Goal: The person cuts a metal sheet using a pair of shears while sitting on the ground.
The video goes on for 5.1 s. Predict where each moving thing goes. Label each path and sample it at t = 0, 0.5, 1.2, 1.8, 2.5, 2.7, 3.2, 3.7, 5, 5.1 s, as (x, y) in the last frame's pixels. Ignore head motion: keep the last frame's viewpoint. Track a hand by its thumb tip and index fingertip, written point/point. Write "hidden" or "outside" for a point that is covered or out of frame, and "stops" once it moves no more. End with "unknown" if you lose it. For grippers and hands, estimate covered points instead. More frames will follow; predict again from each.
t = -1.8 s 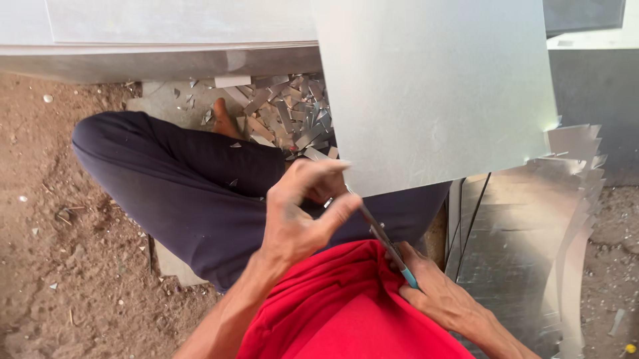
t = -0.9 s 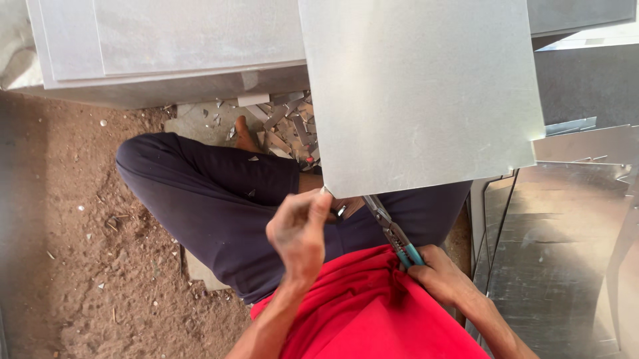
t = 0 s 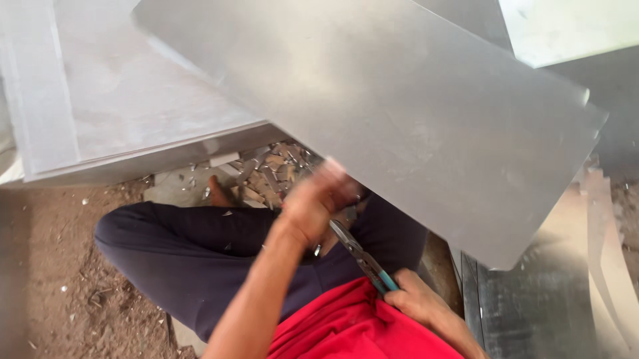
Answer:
teal-handled metal shears: (363, 257) (357, 259) (372, 263) (360, 258) (278, 216) (283, 210) (359, 224) (398, 248) (346, 229) (361, 232)
rectangular metal sheet: (384, 105) (490, 187) (472, 226) stops
rectangular metal sheet: (145, 90) (145, 90) (145, 90) (201, 137) (97, 204) (115, 191) (162, 150) (261, 136) (265, 156) (270, 151)
left hand: (344, 180)/(346, 173) (489, 269)/(481, 254) (309, 158)/(306, 139) (199, 208)/(183, 202) (193, 241)/(183, 251) (195, 236)/(185, 254) (136, 160)/(151, 179) (298, 180)/(304, 188) (250, 151)/(255, 173) (253, 161)/(267, 175)
right hand: (388, 299)/(395, 300) (387, 308)/(386, 309) (395, 308)/(397, 312) (377, 288)/(372, 287) (309, 236)/(306, 227) (312, 221)/(313, 216) (393, 247)/(395, 237) (404, 288)/(402, 278) (375, 264)/(373, 263) (391, 267)/(390, 266)

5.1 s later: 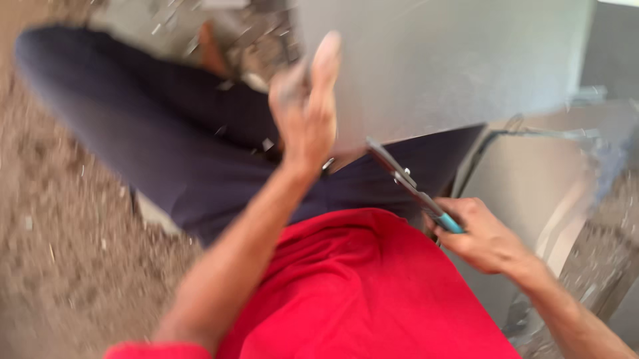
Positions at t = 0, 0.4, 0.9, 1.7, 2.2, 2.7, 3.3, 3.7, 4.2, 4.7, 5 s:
teal-handled metal shears: (411, 185) (474, 192) (478, 181) (439, 222) (369, 170) (378, 170) (390, 180) (462, 184) (491, 195) (475, 197) (432, 213)
rectangular metal sheet: (439, 60) (393, 49) (404, 65) (380, 71) (341, 49) (339, 47) (354, 37) (392, 32) (452, 42) (433, 26) (398, 20)
left hand: (331, 51)/(337, 81) (482, 112)/(479, 110) (486, 118)/(484, 111) (351, 116)/(346, 110) (311, 141)/(288, 93) (319, 145)/(296, 98) (315, 149)/(302, 126) (386, 104)/(384, 93) (509, 142)/(506, 138) (487, 137)/(482, 133) (505, 140)/(494, 133)
right hand: (440, 237)/(434, 234) (456, 247)/(438, 223) (460, 234)/(449, 220) (444, 269)/(432, 254) (396, 243)/(364, 188) (400, 232)/(377, 200) (420, 231)/(415, 221) (438, 240)/(426, 227) (463, 245)/(455, 201) (470, 241)/(475, 227) (421, 246)/(417, 237)

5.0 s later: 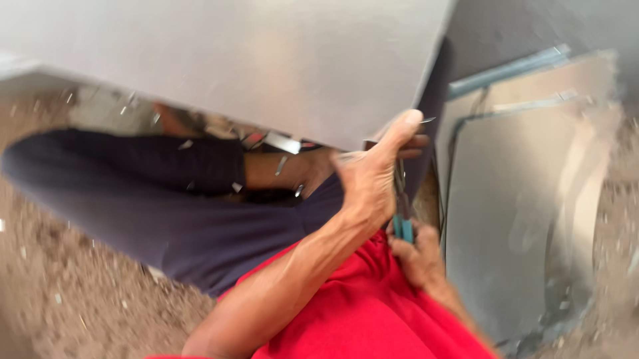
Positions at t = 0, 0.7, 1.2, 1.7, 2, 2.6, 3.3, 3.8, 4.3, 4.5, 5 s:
teal-handled metal shears: (401, 204) (397, 188) (261, 169) (262, 161) (271, 164) (382, 177) (383, 175) (377, 181) (372, 180) (374, 172) (383, 167)
rectangular metal sheet: (250, 55) (144, 6) (139, 58) (119, 77) (166, 80) (236, 96) (253, 99) (243, 111) (231, 119) (198, 111) (192, 73)
left hand: (410, 124)/(404, 118) (193, 132)/(219, 120) (131, 158)/(145, 146) (124, 155)/(137, 145) (86, 127)/(123, 165) (329, 121)/(338, 118) (350, 133)/(350, 125) (343, 153)/(344, 144) (335, 156)/(340, 153) (285, 158)/(286, 155) (249, 143)/(250, 147)
right hand: (397, 240)/(394, 232) (400, 238)/(391, 231) (289, 229)/(276, 206) (290, 215)/(285, 208) (306, 210)/(302, 206) (367, 250)/(352, 205) (371, 244)/(359, 216) (360, 239)/(353, 225) (354, 228)/(349, 220) (376, 216)/(377, 208) (386, 220)/(377, 216)

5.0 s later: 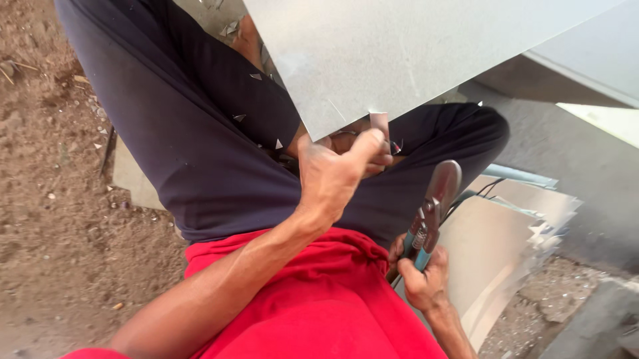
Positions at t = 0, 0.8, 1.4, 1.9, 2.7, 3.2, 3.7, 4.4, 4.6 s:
teal-handled metal shears: (429, 217) (397, 187) (385, 173) (398, 201) (386, 194) (390, 222) (431, 235) (448, 246) (448, 241)
rectangular metal sheet: (399, 45) (413, 35) (407, 49) (428, 47) (407, 74) (415, 49) (401, 48) (435, 115) (433, 113)
left hand: (388, 139)/(378, 142) (327, 152)/(302, 89) (318, 142)/(299, 88) (345, 139)/(333, 90) (367, 148)/(360, 105) (377, 131)/(379, 94) (365, 138)/(382, 125) (494, 205)/(487, 203) (491, 202)/(482, 201)
right hand: (406, 262)/(398, 255) (422, 255)/(391, 205) (409, 237)/(388, 213) (404, 267)/(380, 221) (375, 247)/(372, 241) (385, 275)/(380, 268) (402, 278)/(395, 267) (420, 294)/(414, 257) (422, 281)/(415, 263)

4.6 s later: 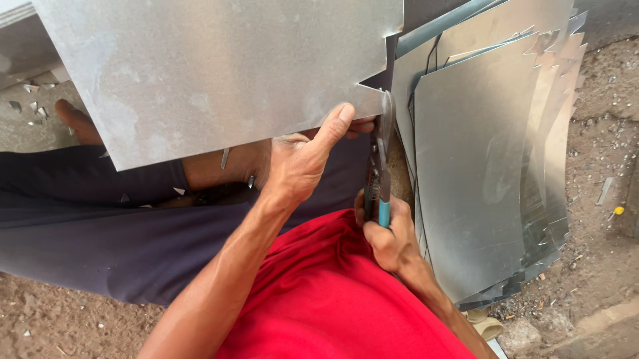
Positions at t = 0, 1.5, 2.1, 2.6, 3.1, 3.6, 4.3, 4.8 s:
teal-handled metal shears: (380, 165) (360, 191) (245, 216) (278, 218) (305, 208) (318, 188) (329, 205) (325, 226)
rectangular metal sheet: (230, 68) (228, 75) (280, 60) (262, 38) (275, 26) outside outside (359, 28)
left hand: (349, 112)/(358, 110) (148, 144)/(145, 140) (187, 182)/(158, 185) (198, 202)/(166, 178) (179, 189)/(176, 186) (176, 181)/(171, 181) (365, 180)/(367, 136) (336, 142)/(333, 130)
right hand: (372, 226)/(360, 209) (363, 252)/(351, 233) (309, 264)/(297, 238) (329, 252)/(328, 240) (338, 244)/(344, 239) (359, 229)/(369, 232) (354, 234)/(348, 223) (358, 257)/(356, 253)

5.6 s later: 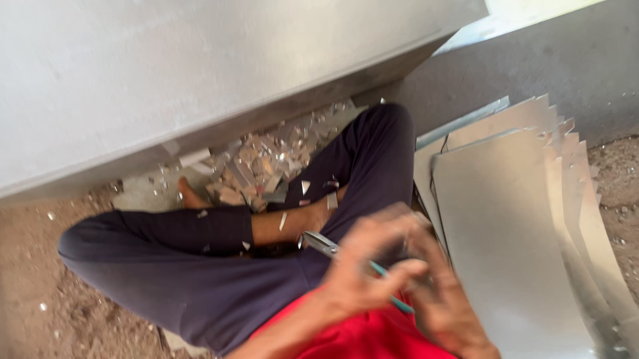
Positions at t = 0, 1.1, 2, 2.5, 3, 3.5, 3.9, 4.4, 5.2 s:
left hand: (426, 285)/(430, 240) (365, 328)/(377, 257) (282, 276)/(323, 253) (268, 267)/(318, 277) (227, 261)/(223, 247) (217, 215)/(194, 193) (245, 240)/(242, 222) (291, 242)/(284, 238) (295, 188)/(292, 166)
right hand: (403, 287)/(406, 240) (356, 317)/(330, 260) (355, 326)/(335, 269) (296, 343)/(273, 287) (246, 244)/(237, 231) (308, 186)/(307, 163) (304, 191)/(304, 174) (301, 198)/(305, 186) (337, 175)/(351, 158)

